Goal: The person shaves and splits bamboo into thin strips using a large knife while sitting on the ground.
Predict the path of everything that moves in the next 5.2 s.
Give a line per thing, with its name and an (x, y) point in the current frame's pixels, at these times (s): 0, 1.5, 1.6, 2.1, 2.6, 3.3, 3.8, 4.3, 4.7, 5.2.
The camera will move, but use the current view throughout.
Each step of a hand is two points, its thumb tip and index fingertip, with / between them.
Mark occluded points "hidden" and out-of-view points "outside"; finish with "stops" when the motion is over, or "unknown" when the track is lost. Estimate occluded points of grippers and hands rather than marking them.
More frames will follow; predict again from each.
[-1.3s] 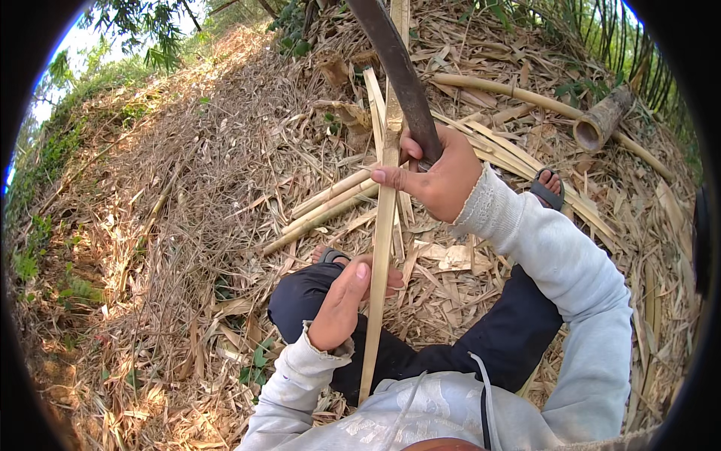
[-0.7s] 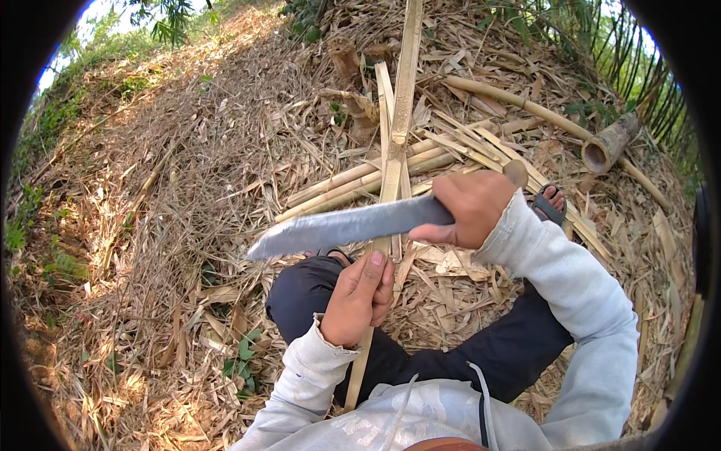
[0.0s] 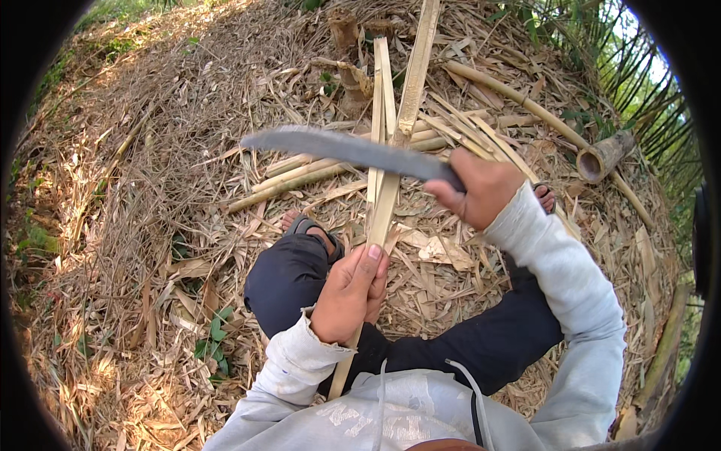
large machete knife: (372, 156) (364, 145) (358, 176) (360, 159) (372, 154) (376, 182) (371, 187) (363, 227) (368, 215) (356, 217)
long split bamboo strip: (391, 180) (383, 180) (386, 195) (387, 192) (383, 192) (379, 201) (392, 169) (385, 176) stops
left hand: (379, 240)/(386, 268) (374, 251)/(382, 277) (375, 251)/(383, 277) (380, 249)/(388, 277) (370, 258)/(380, 280) (361, 260)/(375, 277) (362, 259)/(382, 275) (366, 265)/(380, 265) (364, 269)/(367, 272) (363, 275)/(369, 282)
right hand: (425, 193)/(465, 179) (428, 199)/(464, 180) (419, 215)/(454, 192) (415, 214)/(456, 190) (422, 213)/(463, 189) (420, 208)/(460, 190) (417, 216)/(457, 195) (405, 243)/(441, 213) (416, 217)/(449, 199) (414, 220)/(448, 201)

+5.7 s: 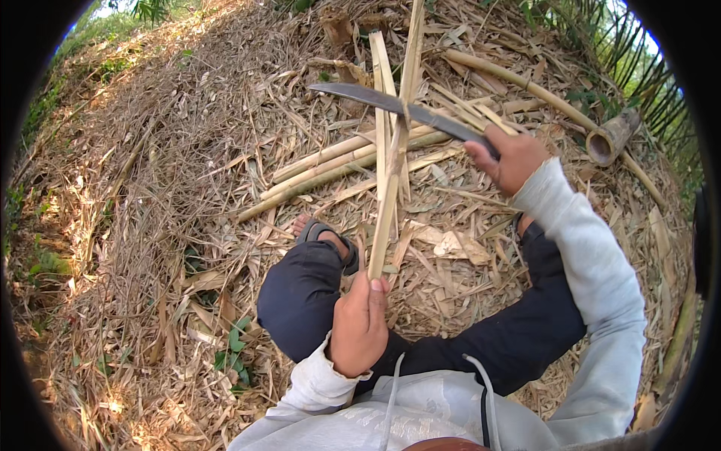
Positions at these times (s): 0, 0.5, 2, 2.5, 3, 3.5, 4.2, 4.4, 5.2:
large machete knife: (411, 112) (429, 97) (522, 43) (369, 229) (403, 145) (409, 171) (410, 173) (438, 163) (419, 210)
long split bamboo strip: (393, 175) (407, 175) (394, 201) (396, 172) (385, 157) (408, 106) (414, 120) (433, 119) (420, 128)
left hand: (374, 280)/(382, 289) (385, 289)/(391, 299) (360, 329)/(375, 340) (377, 244)/(394, 265) (368, 253)/(377, 280) (377, 251)/(388, 272) (381, 239)/(392, 261) (388, 238)/(396, 260) (394, 248)/(402, 272)
right hand: (455, 162)/(487, 155) (479, 127)/(498, 127) (541, 86)/(540, 119) (420, 242)/(456, 201) (441, 194)/(472, 170) (429, 213)/(466, 185) (429, 218)/(464, 185) (455, 203)/(486, 182) (437, 244)/(467, 202)

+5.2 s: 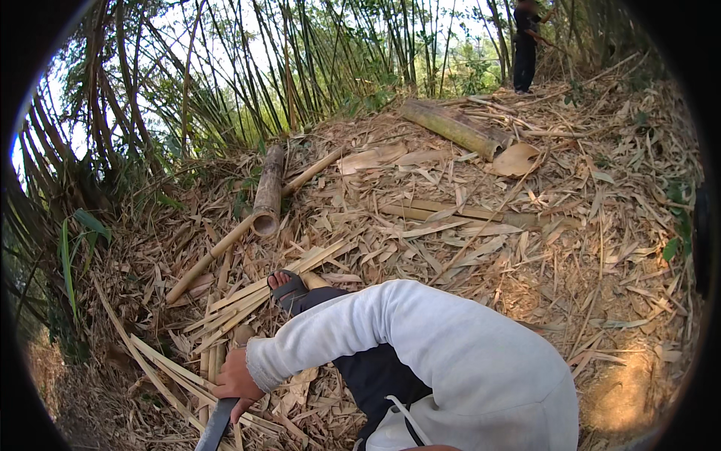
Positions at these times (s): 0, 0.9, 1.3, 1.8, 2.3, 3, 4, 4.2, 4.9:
large machete knife: (220, 419) (230, 430) (212, 445) outside (198, 383) (238, 447) (233, 417) (213, 365) (258, 444)
long split bamboo strip: (169, 397) outside outside outside (228, 432) (225, 444) (244, 438) (246, 448) (253, 437)
left hand: (233, 445)/(252, 447) outside outside outside outside outside outside outside (275, 449)/outside
right hand: (241, 421)/(232, 386) (279, 428)/(273, 387) (258, 431)/(257, 396) (259, 431)/(252, 397) (229, 390)/(237, 374) (246, 425)/(243, 408) (245, 396)/(250, 384) (230, 369)/(245, 366) (273, 425)/(272, 408)

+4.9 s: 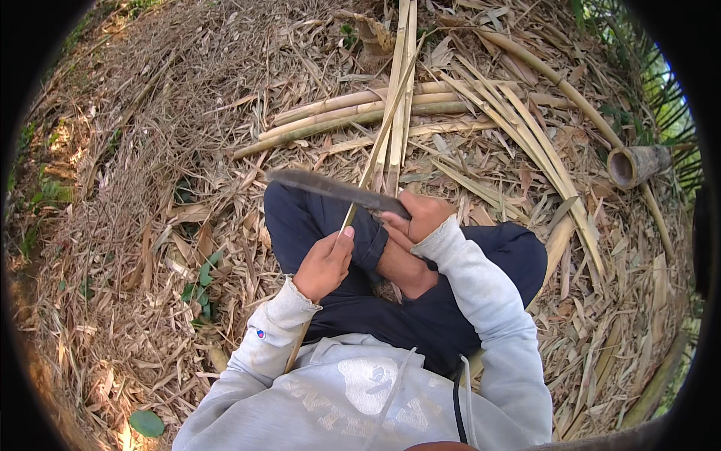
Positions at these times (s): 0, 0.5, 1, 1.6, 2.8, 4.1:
large machete knife: (349, 194) (392, 158) (415, 121) (420, 169) (460, 145) (453, 176)
long split bamboo strip: (358, 194) (363, 223) (334, 166) (362, 159) (352, 154) (339, 132)
left hand: (349, 229)/(347, 257) (348, 265)/(343, 277) (313, 245)/(316, 270) (331, 214)/(342, 236) (328, 210)/(330, 228) (323, 198)/(312, 218)
right hand: (384, 214)/(408, 206) (404, 208)/(426, 210) (424, 153)/(427, 177) (407, 178)/(418, 191) (459, 163)/(442, 175) (638, 174)/(627, 208)

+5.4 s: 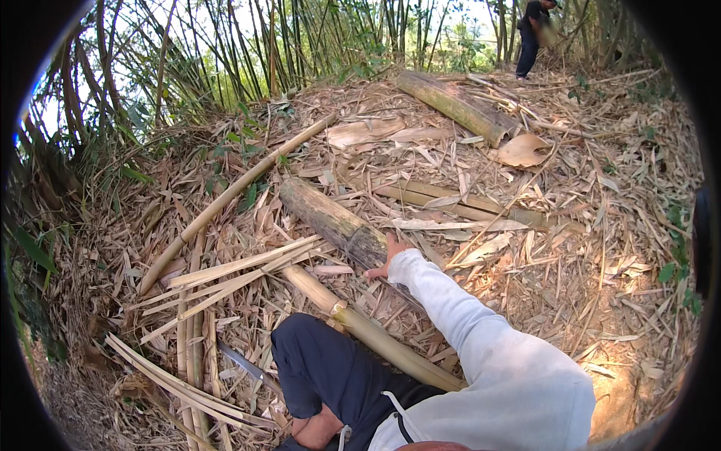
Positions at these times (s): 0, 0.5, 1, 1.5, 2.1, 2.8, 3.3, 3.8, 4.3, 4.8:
large machete knife: (252, 369) (252, 369) (252, 369) (252, 369) (252, 369) (252, 369) (252, 369) (252, 369) (256, 356) (252, 353)
long split bamboo strip: (180, 425) (192, 435) (214, 444) outside (227, 448) outside outside outside outside outside
thick weathered bamboo log: (360, 240) (362, 246) (388, 262) (440, 113) (426, 189) stops
right hand: (374, 277)/(397, 232) (377, 281)/(390, 233) (416, 301)/(412, 235) (476, 137)/(480, 106) (467, 201)/(474, 180) (468, 196)/(474, 170) (434, 182)/(454, 165) (304, 283)/(298, 268) (270, 381)/(265, 353) (261, 364)/(259, 359)

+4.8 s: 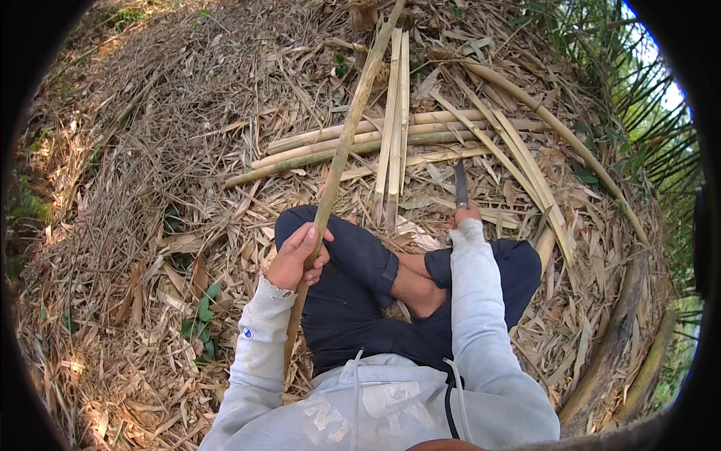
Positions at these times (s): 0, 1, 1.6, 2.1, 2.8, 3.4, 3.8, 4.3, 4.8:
large machete knife: (462, 197) (408, 237) (385, 283) (390, 267) (405, 295) (425, 301) (438, 245) (440, 247) (464, 201)
long split bamboo strip: (331, 186) (431, 212) (421, 230) (411, 216) (421, 220) (456, 241) (457, 240) (448, 233) (434, 237)
left hand: (314, 226)/(330, 239) (391, 265)/(383, 296) (386, 260)/(384, 298) (375, 265)/(372, 286) (383, 255)/(383, 288) (413, 276)/(413, 301) (410, 286)/(411, 312) (393, 289)/(395, 315) (373, 313)/(370, 336)
right hand: (455, 209)/(458, 205) (434, 273)/(455, 250) (416, 291)/(450, 277) (400, 293)/(426, 282) (403, 307)/(426, 299) (434, 314)/(471, 293) (473, 268)/(494, 271) (488, 249)/(511, 247) (483, 239)/(503, 247)

